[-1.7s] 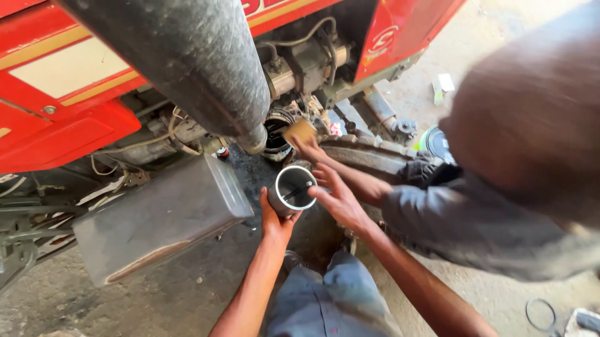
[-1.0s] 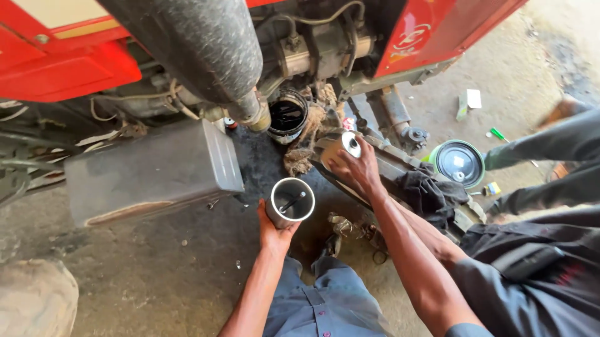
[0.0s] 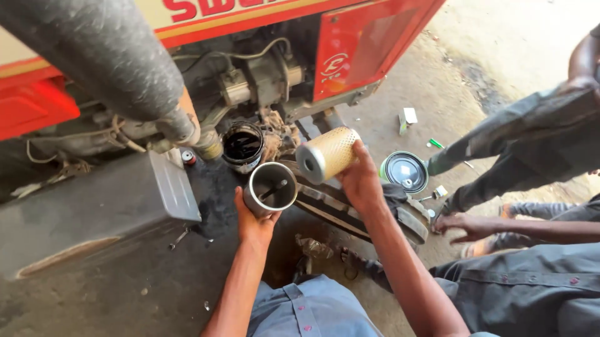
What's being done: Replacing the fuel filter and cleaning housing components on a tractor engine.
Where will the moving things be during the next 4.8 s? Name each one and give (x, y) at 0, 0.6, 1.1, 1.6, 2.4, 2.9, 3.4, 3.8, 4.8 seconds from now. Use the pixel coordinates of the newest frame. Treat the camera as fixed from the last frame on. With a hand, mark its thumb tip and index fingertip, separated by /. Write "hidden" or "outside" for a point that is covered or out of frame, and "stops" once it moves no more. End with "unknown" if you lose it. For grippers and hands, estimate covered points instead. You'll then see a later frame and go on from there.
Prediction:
grey metal filter housing canister: (270, 189) (296, 189) (291, 190) (288, 193) (283, 194) (310, 191) (313, 183) (313, 182) (311, 190)
tan perforated filter cartridge: (328, 154) (356, 185) (362, 193) (340, 229) (325, 205) (596, 288) outside hidden hidden
left hand: (236, 190)/(256, 184) (264, 187)/(281, 185) (260, 188)/(278, 189) (259, 190)/(276, 190) (253, 193)/(271, 187) (289, 180)/(304, 177) (296, 172)/(314, 174) (286, 169)/(299, 170) (289, 178)/(307, 178)
right hand: (362, 142)/(344, 136) (358, 161)/(366, 139) (333, 200)/(351, 157) (331, 199)/(349, 162) (311, 179)/(325, 129) (365, 193)/(391, 150) (371, 237)/(377, 170) (375, 233)/(385, 178) (364, 242)/(383, 194)

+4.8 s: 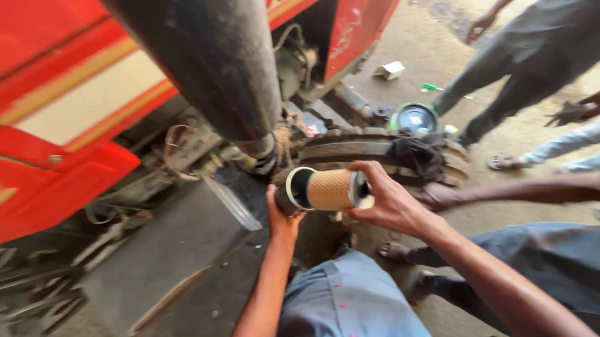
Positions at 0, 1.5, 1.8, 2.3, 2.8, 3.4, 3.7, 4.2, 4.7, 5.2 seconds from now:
grey metal filter housing canister: (294, 190) (306, 202) (298, 193) (288, 210) (305, 214) (301, 223) (301, 225) (300, 227) (304, 228) (310, 235)
tan perforated filter cartridge: (337, 190) (325, 188) (321, 189) (327, 189) (348, 185) (344, 197) (341, 199) (337, 205) (339, 211) (341, 218)
left hand: (269, 185)/(287, 181) (284, 190)/(297, 190) (274, 189)/(290, 183) (268, 206)/(274, 195) (276, 214)/(285, 201) (273, 234)/(278, 220) (272, 238)/(276, 222) (276, 243)/(276, 229) (277, 244)/(279, 229) (281, 248)/(285, 233)
right hand: (349, 214)/(351, 165) (328, 206)/(321, 167) (325, 204)/(325, 162) (331, 200)/(335, 160) (357, 181)/(350, 165) (352, 188)/(343, 175) (352, 192)/(340, 178) (344, 197)/(335, 182) (349, 213)/(335, 195) (351, 220)/(336, 201)

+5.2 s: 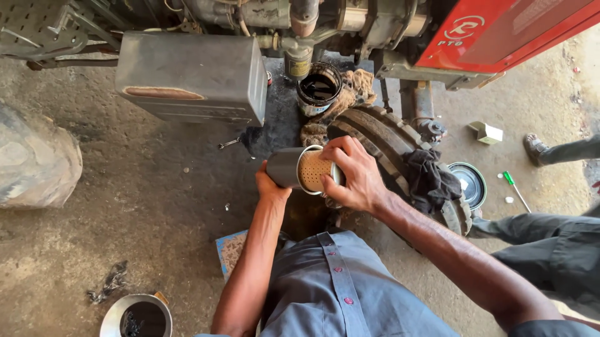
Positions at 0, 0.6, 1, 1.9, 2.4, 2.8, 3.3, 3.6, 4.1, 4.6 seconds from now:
grey metal filter housing canister: (294, 169) (294, 184) (304, 204) (312, 207) (311, 202) (318, 199) (318, 179) (314, 170) (309, 160) (313, 154)
tan perforated filter cartridge: (320, 171) (315, 184) (324, 205) (331, 210) (327, 205) (330, 205) (329, 177) (326, 164) (324, 153) (325, 151)
left hand: (265, 161)/(276, 153) (273, 173)/(285, 163) (287, 193)/(304, 187) (290, 194)/(304, 190) (301, 187)/(314, 185) (308, 189)/(319, 186) (298, 176)/(310, 165) (293, 175)/(309, 166) (276, 158)/(308, 156) (281, 147)/(315, 146)
right hand: (326, 179)/(327, 155) (317, 187)/(318, 165) (328, 178)/(320, 178) (336, 188)/(326, 187) (329, 186)/(318, 184) (317, 180)/(315, 179) (314, 135)/(316, 149) (312, 119)/(315, 141) (322, 118)/(310, 123) (318, 175)/(322, 117)

